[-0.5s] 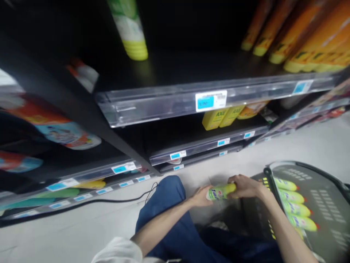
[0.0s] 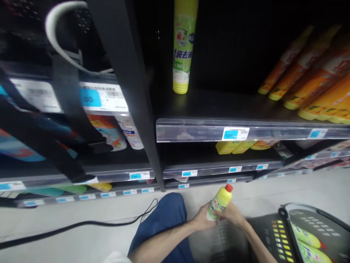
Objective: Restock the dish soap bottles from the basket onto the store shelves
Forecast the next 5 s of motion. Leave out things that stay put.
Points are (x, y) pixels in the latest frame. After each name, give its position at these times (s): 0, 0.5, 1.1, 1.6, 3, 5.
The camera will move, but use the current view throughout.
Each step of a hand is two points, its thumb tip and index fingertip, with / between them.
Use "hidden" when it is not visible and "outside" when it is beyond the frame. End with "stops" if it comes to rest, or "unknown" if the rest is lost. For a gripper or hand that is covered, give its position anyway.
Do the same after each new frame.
yellow dish soap bottle with red cap: (219, 202) (234, 220) (258, 51) (189, 19) (180, 26) (180, 26)
left hand: (217, 224)/(217, 208) (217, 215)/(216, 198) (209, 214)/(213, 213) (213, 216)/(217, 213) (211, 224)/(217, 221) (213, 229)/(215, 229)
right hand: (214, 212)/(215, 206) (219, 220)/(217, 204) (223, 82)/(243, 69) (174, 47)/(192, 39) (209, 49)/(234, 13) outside

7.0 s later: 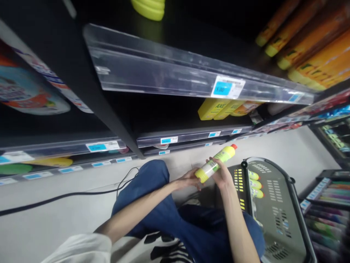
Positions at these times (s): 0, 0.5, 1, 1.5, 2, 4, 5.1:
yellow dish soap bottle with red cap: (216, 163) (211, 161) (208, 160) (214, 171) (214, 174) (196, 175) hidden
left hand: (200, 180)/(203, 173) (199, 173)/(200, 172) (198, 174)/(198, 173) (192, 175)/(205, 192) (195, 176)/(204, 192) (194, 177)/(197, 186) (197, 178)/(202, 173)
right hand: (212, 158)/(213, 158) (207, 159)/(208, 158) (204, 159)/(206, 159) (228, 164)/(221, 152) (227, 164)/(223, 158) (196, 158)/(199, 161) unknown

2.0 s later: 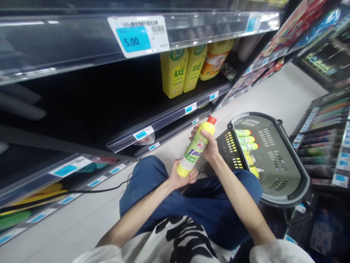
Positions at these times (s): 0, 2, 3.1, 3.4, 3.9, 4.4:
yellow dish soap bottle with red cap: (196, 147) (186, 155) hidden hidden hidden hidden
left hand: (182, 156)/(195, 166) (184, 157)/(191, 163) (187, 156)/(191, 150) (188, 158)/(193, 153) (189, 163)/(194, 156) (188, 165)/(194, 158)
right hand: (201, 132)/(198, 128) (179, 139)/(184, 140) unknown

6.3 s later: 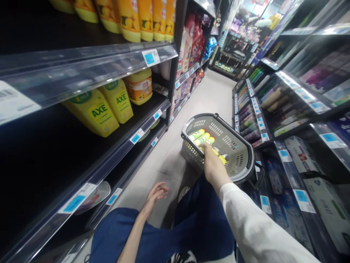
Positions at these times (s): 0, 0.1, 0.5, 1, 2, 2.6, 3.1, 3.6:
yellow dish soap bottle with red cap: (208, 142) (208, 142) hidden hidden (152, 166) (154, 169) (154, 173) (153, 175)
left hand: (164, 189)/(166, 184) (164, 189)/(166, 184) (164, 189)/(166, 184) (164, 189)/(166, 183) (137, 190)/(147, 178) (148, 181)/(158, 181) (151, 182)/(161, 180) (152, 182)/(161, 180)

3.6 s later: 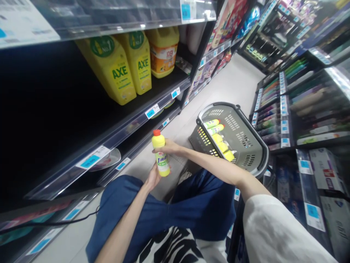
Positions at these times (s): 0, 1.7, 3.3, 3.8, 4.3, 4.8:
yellow dish soap bottle with red cap: (161, 153) (163, 153) (165, 151) (166, 152) (167, 161) (167, 163)
left hand: (159, 160)/(167, 160) (156, 159)/(169, 160) (157, 158)/(171, 160) (162, 167)/(168, 160) (174, 179)/(172, 173) (175, 180)/(174, 173)

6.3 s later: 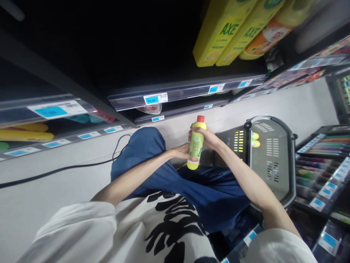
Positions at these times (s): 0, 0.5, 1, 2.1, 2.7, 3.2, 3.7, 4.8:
left hand: (198, 161)/(198, 154) (198, 161)/(198, 154) (198, 161)/(198, 154) (200, 153)/(198, 150) (198, 157)/(197, 151) (198, 161)/(199, 154) stops
right hand: (192, 129)/(192, 129) (192, 129)/(192, 130) (192, 130)/(192, 130) (198, 122)/(201, 119) (196, 126)/(199, 122) (198, 128)/(200, 124) (198, 127)/(200, 127) (199, 126)/(201, 128)

